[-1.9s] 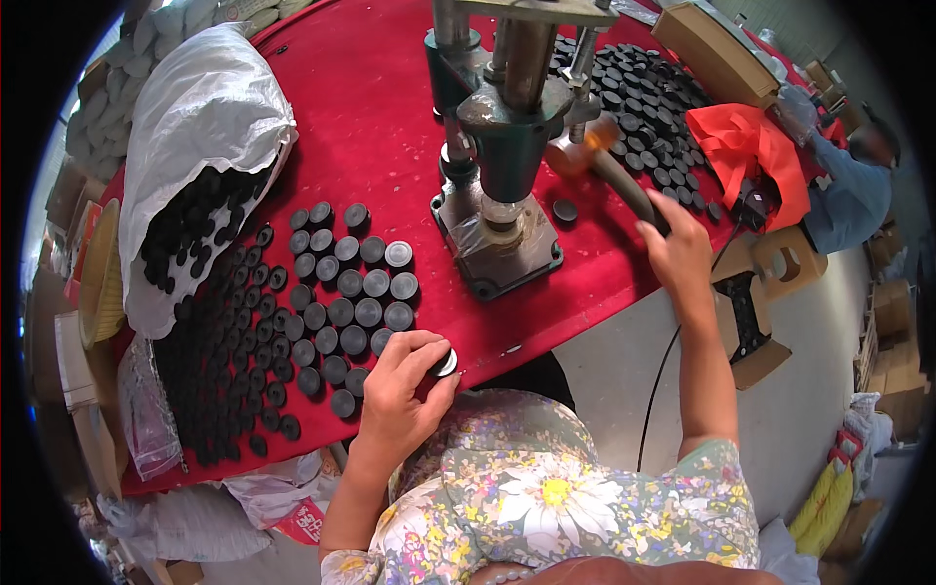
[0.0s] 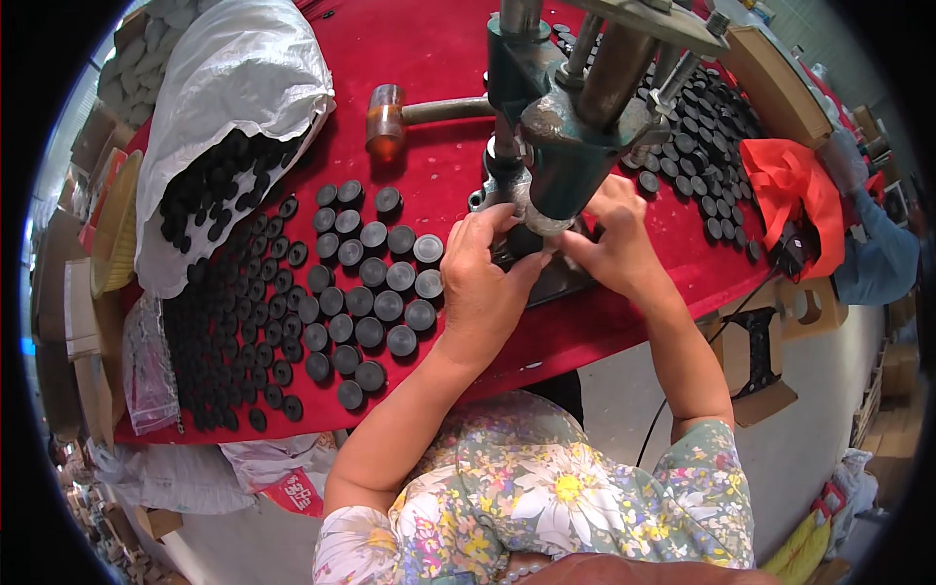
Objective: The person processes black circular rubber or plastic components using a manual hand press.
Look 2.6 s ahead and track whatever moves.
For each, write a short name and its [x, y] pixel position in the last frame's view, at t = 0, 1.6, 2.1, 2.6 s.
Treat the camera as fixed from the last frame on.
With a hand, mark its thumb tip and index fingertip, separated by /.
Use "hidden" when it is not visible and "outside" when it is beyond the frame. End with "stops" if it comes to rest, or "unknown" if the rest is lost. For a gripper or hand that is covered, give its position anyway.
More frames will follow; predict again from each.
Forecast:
metal press lever with red knob: [679, 76] hidden [744, 202] [765, 190]
left hand: [537, 259]/[510, 212] [556, 251]/[539, 213] [549, 249]/[528, 208] [541, 245]/[525, 212]

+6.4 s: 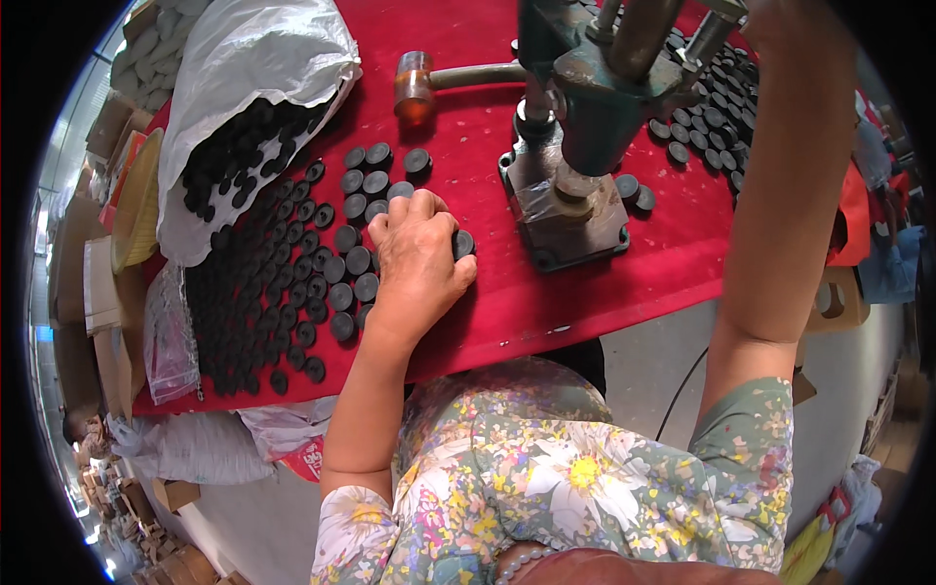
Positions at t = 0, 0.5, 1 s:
black round cap: [461, 244] [550, 194] [548, 189]
left hand: [463, 260]/[451, 230] [563, 209]/[549, 178] [576, 212]/[559, 170]

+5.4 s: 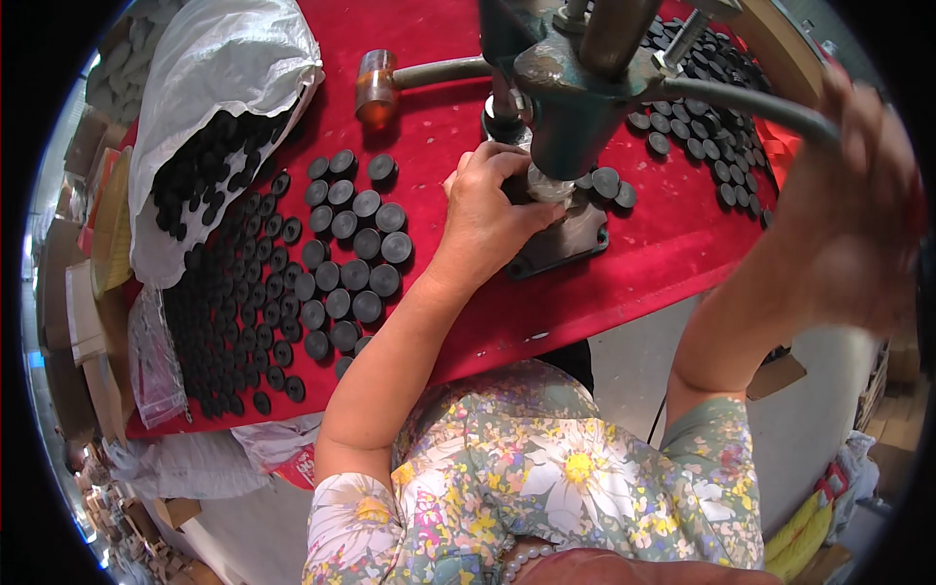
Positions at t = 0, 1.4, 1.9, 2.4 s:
metal press lever with red knob: [749, 101] hidden hidden [751, 55]
left hand: [554, 214]/[535, 168] [462, 242]/[440, 206] [557, 208]/[535, 166] [438, 230]/[416, 182]

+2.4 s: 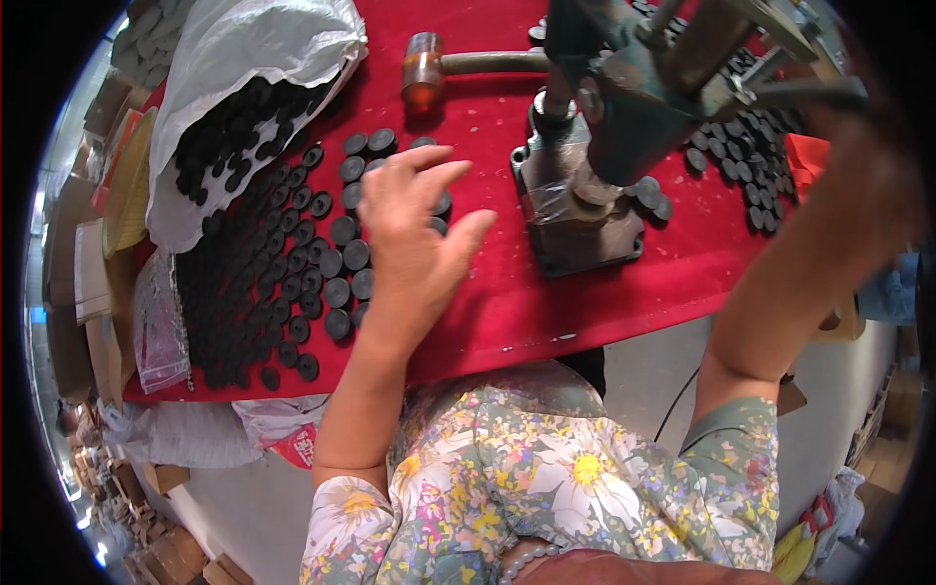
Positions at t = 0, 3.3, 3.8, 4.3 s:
black round cap: hidden [552, 227] [562, 204] [568, 198]
left hand: [479, 219]/[464, 168] [572, 251]/[563, 202] [581, 217]/[560, 144] [594, 218]/[584, 144]

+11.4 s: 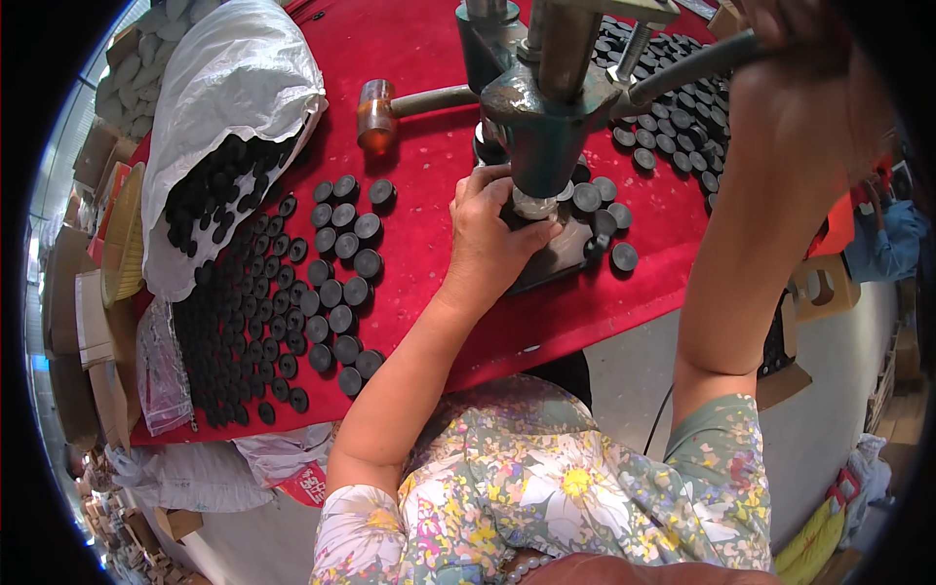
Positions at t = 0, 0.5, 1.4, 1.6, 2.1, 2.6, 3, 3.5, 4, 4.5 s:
metal press lever with red knob: [705, 61] [685, 196] [630, 77] [645, 75] outside stops
orange fabric tote bag: [834, 227] [834, 227] [834, 227] [834, 227] [834, 227] [834, 227] [834, 227] [888, 293] [863, 240] [848, 239]
black device with cable: hidden [808, 237] [808, 237] [808, 237] [808, 237] [808, 237] [809, 289] [835, 256] [797, 176] [796, 180]
left hand: [548, 232]/[531, 187] [395, 323]/[370, 287] [461, 339]/[452, 305] [490, 328]/[489, 298] [529, 320]/[537, 294] [503, 320]/[512, 308] [491, 315]/[497, 305] [491, 309]/[499, 301] [485, 307]/[493, 299] [478, 303]/[482, 295]

